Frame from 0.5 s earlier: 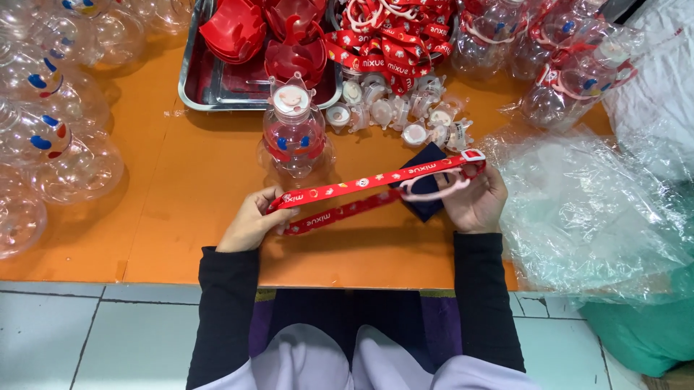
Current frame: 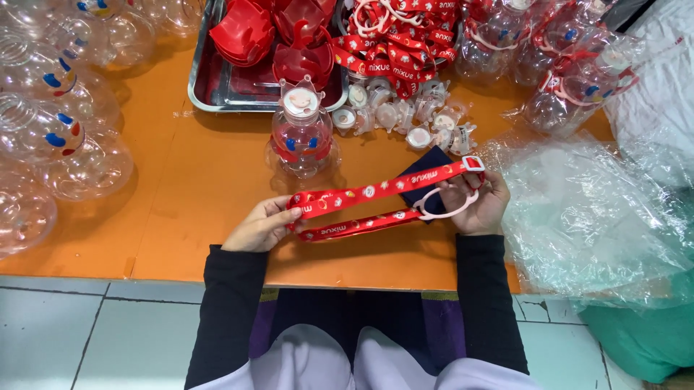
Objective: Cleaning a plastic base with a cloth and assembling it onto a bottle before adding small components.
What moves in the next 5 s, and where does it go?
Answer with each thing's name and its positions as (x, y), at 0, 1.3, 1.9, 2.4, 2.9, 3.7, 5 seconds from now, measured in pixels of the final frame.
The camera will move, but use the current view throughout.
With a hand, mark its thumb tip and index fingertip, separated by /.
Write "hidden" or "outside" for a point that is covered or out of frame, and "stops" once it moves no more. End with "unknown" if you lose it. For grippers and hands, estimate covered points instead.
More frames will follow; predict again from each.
red Mixue lanyard with pink ring: (382, 199) (392, 201) (389, 199) (339, 192) (343, 203) (323, 201) (328, 203)
left hand: (301, 212)/(309, 205) (307, 207)/(313, 217) (309, 227)/(296, 178) (243, 189)/(256, 174) (291, 232)/(274, 187) (377, 203)/(380, 180) (352, 193)/(344, 210)
right hand: (484, 171)/(480, 177) (493, 173)/(489, 181) (494, 173)/(492, 189) (416, 190)/(425, 185) (394, 199)/(406, 178) (380, 205)/(388, 178) (380, 202)/(392, 179)

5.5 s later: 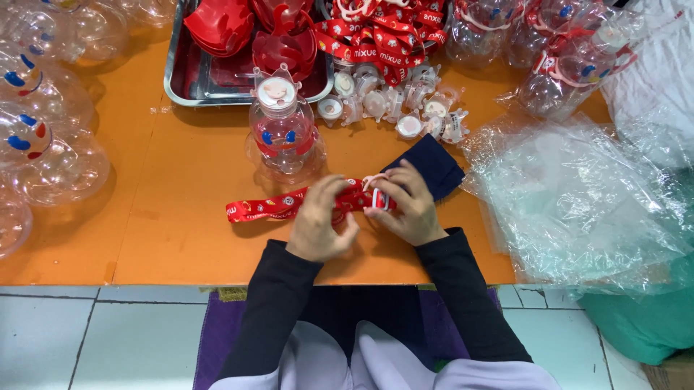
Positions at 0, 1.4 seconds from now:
red Mixue lanyard with pink ring: (304, 203) (369, 178)
left hand: (347, 214)/(347, 181) (252, 161)/(244, 150)
right hand: (363, 211)/(373, 183) (489, 180)/(490, 161)

